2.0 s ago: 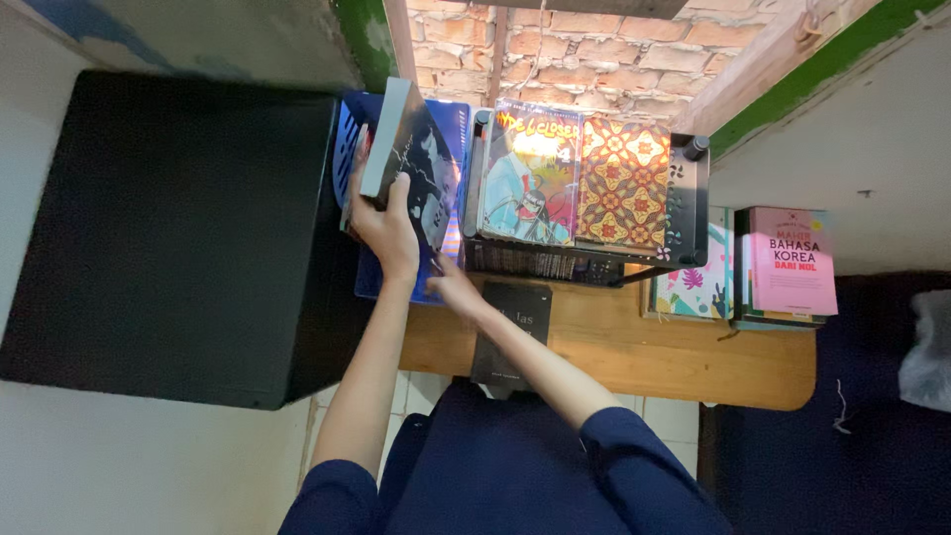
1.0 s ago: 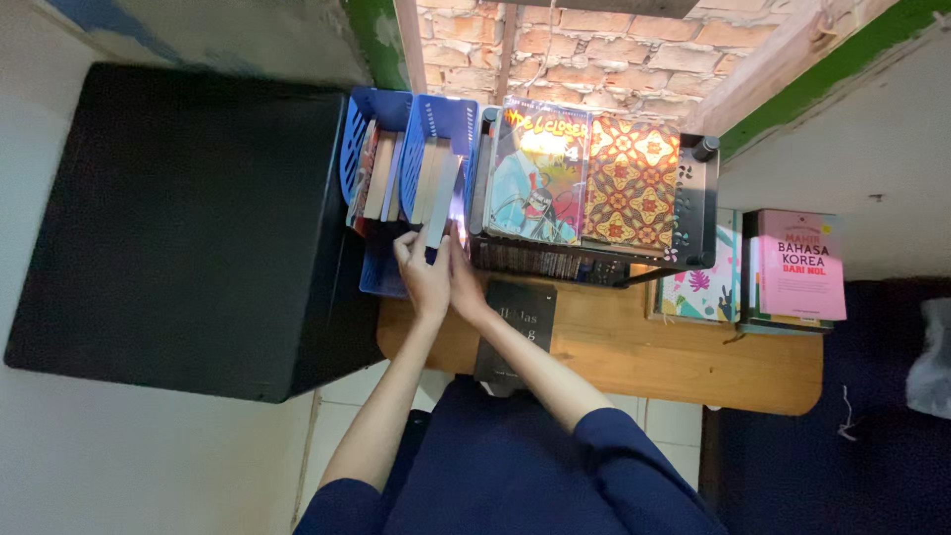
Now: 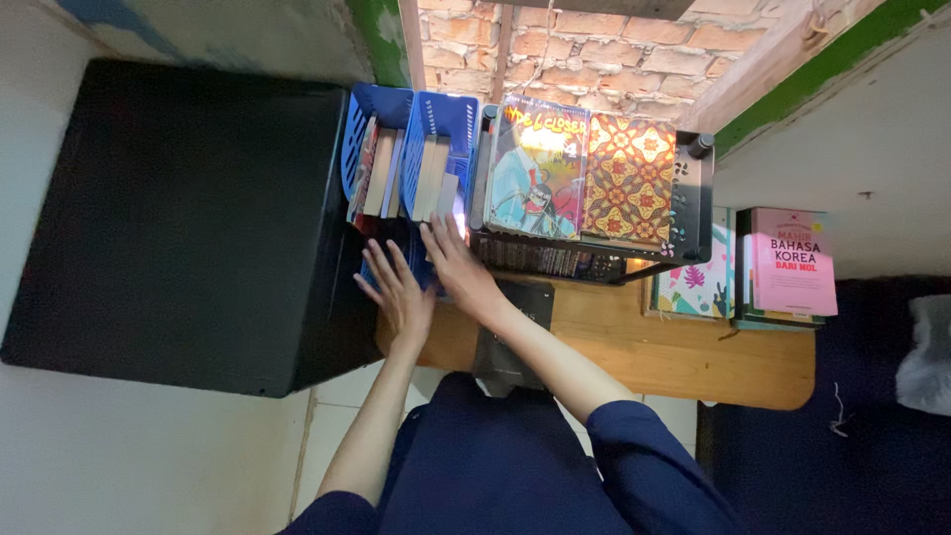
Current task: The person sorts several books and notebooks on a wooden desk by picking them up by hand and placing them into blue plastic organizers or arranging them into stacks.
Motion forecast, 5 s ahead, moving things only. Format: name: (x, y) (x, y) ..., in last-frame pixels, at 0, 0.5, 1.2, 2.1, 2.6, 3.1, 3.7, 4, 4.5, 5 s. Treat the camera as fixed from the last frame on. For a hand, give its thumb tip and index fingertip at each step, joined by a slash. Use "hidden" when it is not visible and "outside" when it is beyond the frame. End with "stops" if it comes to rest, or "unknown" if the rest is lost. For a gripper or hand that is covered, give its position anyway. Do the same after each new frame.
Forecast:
left hand: (433, 281)/(387, 243) (427, 263)/(403, 226) (424, 267)/(405, 243) (425, 251)/(415, 228) (431, 244)/(425, 215) (428, 240)/(428, 214) (425, 237)/(426, 208) (438, 264)/(414, 230) (485, 356)/(482, 327) (505, 404)/(508, 355)
right hand: (449, 275)/(424, 226) (442, 263)/(425, 223) (430, 264)/(418, 223) (432, 239)/(427, 218) (440, 241)/(432, 216) (446, 252)/(435, 222) (437, 253)/(433, 228) (446, 291)/(433, 251) (522, 350)/(517, 313) (516, 401)/(523, 354)

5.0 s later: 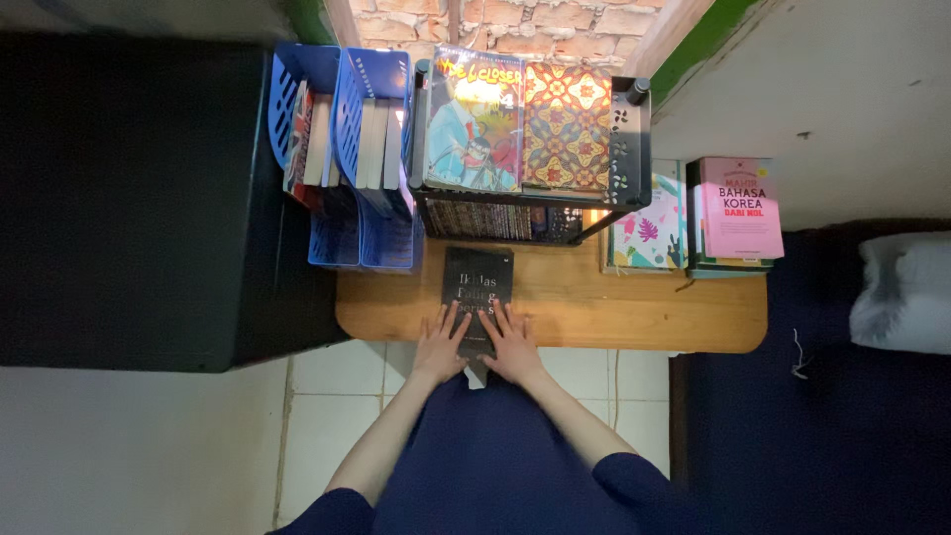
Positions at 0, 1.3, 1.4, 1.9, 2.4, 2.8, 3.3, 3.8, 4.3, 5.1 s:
black book titled Ikhlas Paling Serius: (477, 300) (483, 295) (483, 299) (491, 301) (453, 329) (326, 287) (288, 164) (360, 129) (377, 130) (401, 170)
left hand: (469, 362)/(468, 314) (445, 292)/(446, 293) (463, 285)/(467, 293) (472, 292)/(474, 284) (422, 323)/(419, 300) (303, 312)/(296, 302) (271, 205)/(270, 199) (357, 150)/(351, 145) (380, 153)/(361, 118) (408, 209)/(381, 177)
right hand: (478, 357)/(481, 311) (497, 353)/(491, 314) (500, 357)/(492, 318) (525, 328)/(526, 303) (491, 318)/(480, 299) (429, 259)/(416, 252) (386, 235)/(404, 187) (379, 254)/(403, 212) (400, 252)/(393, 234) (371, 252)/(373, 204)

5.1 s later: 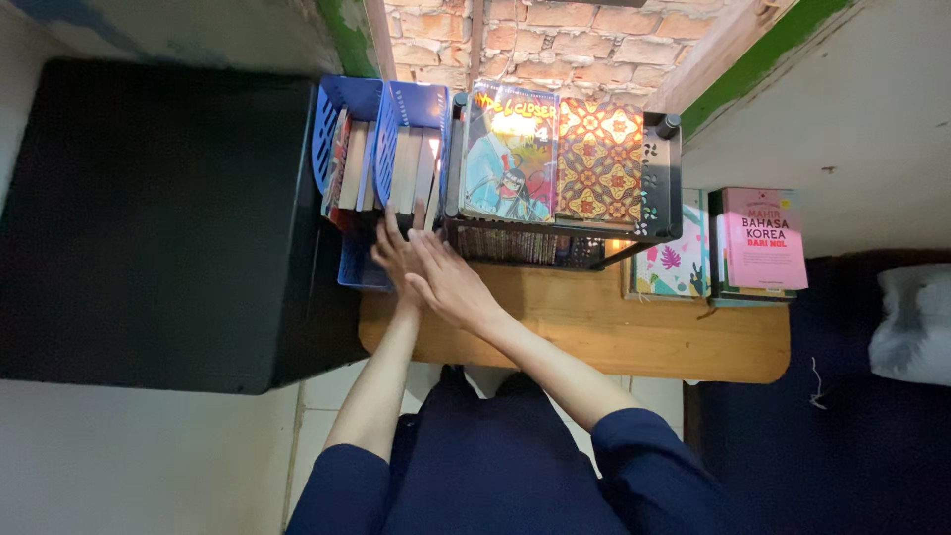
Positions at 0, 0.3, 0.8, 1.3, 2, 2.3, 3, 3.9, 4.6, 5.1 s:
black book titled Ikhlas Paling Serius: (435, 193) (437, 200) (436, 197) (438, 183) (434, 172) (433, 172) (437, 182) (437, 182) hidden hidden
left hand: (441, 233)/(418, 201) (427, 242)/(420, 208) (420, 236)/(426, 208) (429, 244)/(432, 210) (425, 219)/(430, 186) (428, 221)/(429, 185) (444, 306)/(431, 275) (442, 310)/(430, 277) (485, 327)/(458, 295) (558, 356)/(546, 321)
right hand: (410, 278)/(414, 230) (410, 282)/(416, 237) (424, 283)/(423, 239) (443, 282)/(443, 243) (463, 284)/(460, 251) (467, 286)/(465, 250) (461, 330)/(440, 288) (528, 324)/(520, 290) (722, 299)/(741, 272) (720, 279)/(751, 245)

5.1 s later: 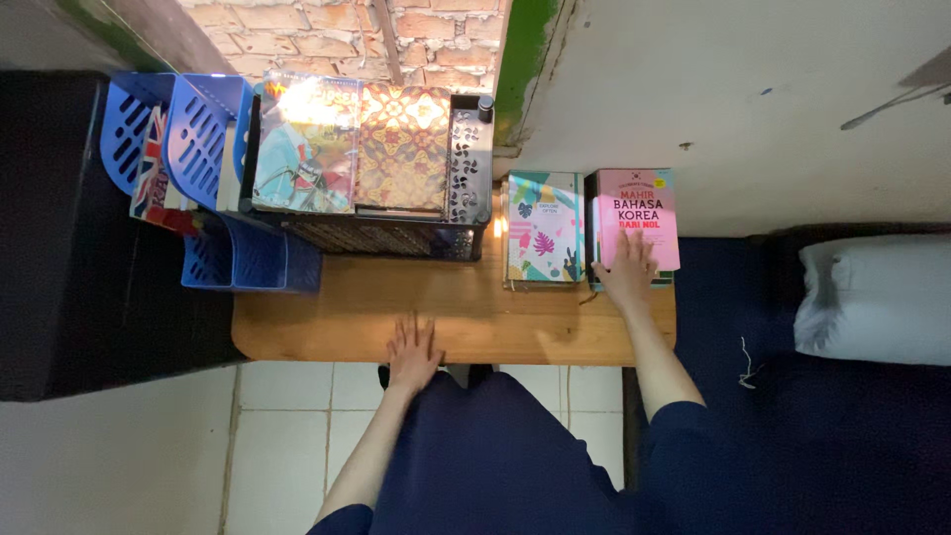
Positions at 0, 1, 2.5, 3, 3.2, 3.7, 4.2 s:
pink Korean language book: (637, 220) (626, 251) (548, 221) stops
green Sholat book: (654, 278) (654, 278) (654, 278) (654, 278) (654, 278) (654, 278) (645, 217)
left hand: (441, 353)/(429, 318) (441, 352)/(426, 317) (476, 325)/(465, 302) (483, 323)/(474, 298) (497, 314)/(485, 306) (529, 297)/(530, 259) (524, 293)/(526, 259)
right hand: (595, 267)/(623, 231) (595, 304)/(613, 269) (540, 276)/(529, 240) (541, 282)/(528, 242) (540, 287)/(530, 246) (620, 236)/(655, 217) (654, 243)/(665, 246)

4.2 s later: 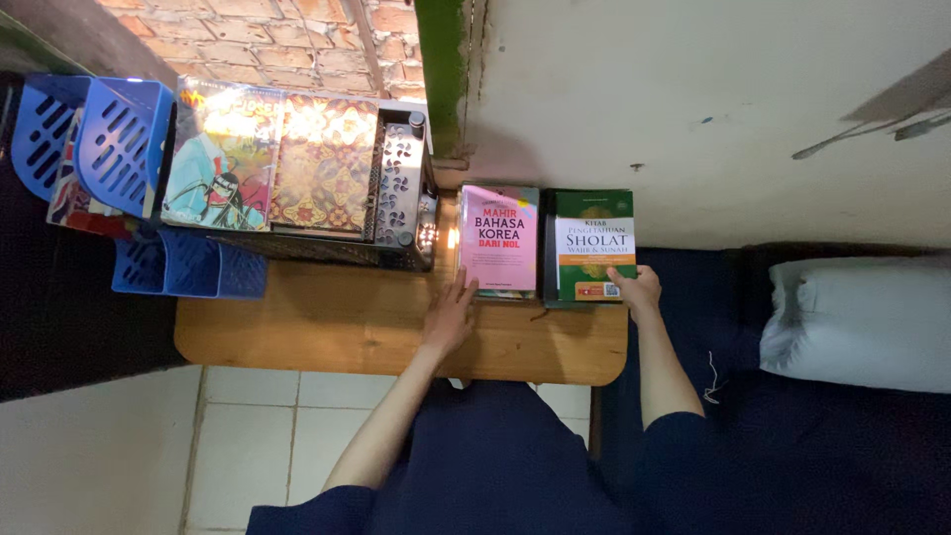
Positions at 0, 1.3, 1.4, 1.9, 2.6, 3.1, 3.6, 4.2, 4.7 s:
green Sholat book: (594, 245) (504, 240) (504, 238) (501, 234) (501, 234) (501, 234) (501, 234) hidden hidden
black sketchbook: hidden (584, 249) (584, 249) (584, 249) (589, 251) (611, 257) (552, 245) (510, 240) (509, 236)
left hand: (470, 314)/(475, 279) (490, 296)/(487, 264) (491, 296)/(487, 265) (491, 295)/(485, 263) (491, 297)/(486, 261) (491, 296)/(485, 261) (492, 278)/(474, 247) (506, 310)/(501, 263) (504, 306)/(500, 259)
right hand: (608, 270)/(622, 273) (518, 276)/(545, 263) (518, 274)/(544, 261) (572, 264)/(604, 252) (608, 279)/(619, 282) (629, 286)/(651, 285) (575, 280)/(593, 275) (509, 287)/(520, 257) (505, 284)/(516, 254)

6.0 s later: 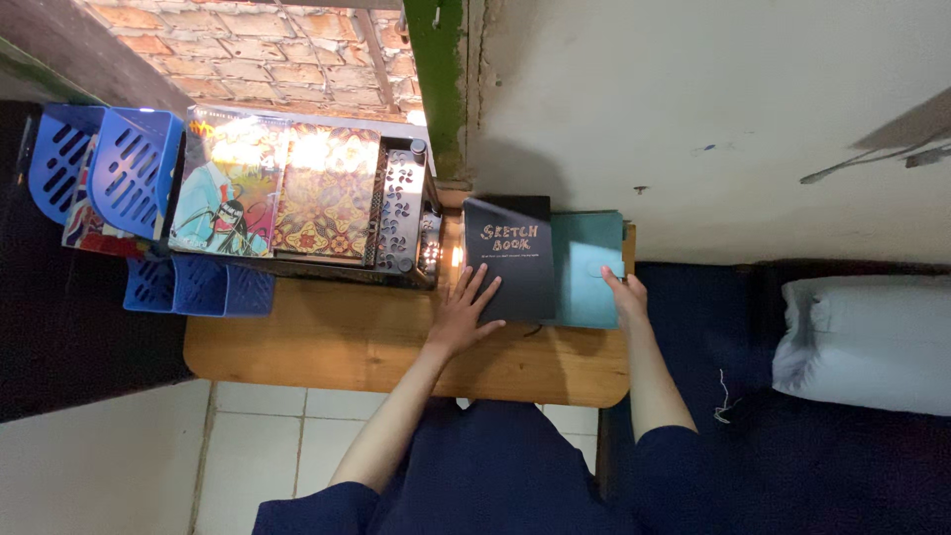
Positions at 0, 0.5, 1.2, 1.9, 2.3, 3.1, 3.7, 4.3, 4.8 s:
teal notebook: (585, 269) (622, 290) (240, 534) (121, 461) (107, 454) (53, 454) outside outside outside
left hand: (503, 326)/(498, 278) (500, 326)/(494, 278) (428, 348)/(427, 324) (318, 368)/(312, 351) (320, 369)/(314, 350) (291, 360)/(279, 352) (218, 355)/(206, 355) (225, 361)/(215, 357) (217, 359)/(184, 357)
right hand: (601, 266)/(604, 272) (645, 285)/(660, 281) (507, 348)/(517, 313) (391, 343)/(387, 316) (389, 345)/(388, 321) (350, 343)/(365, 311) (230, 348)/(257, 295) (216, 352)/(233, 295) (228, 351)/(236, 298)

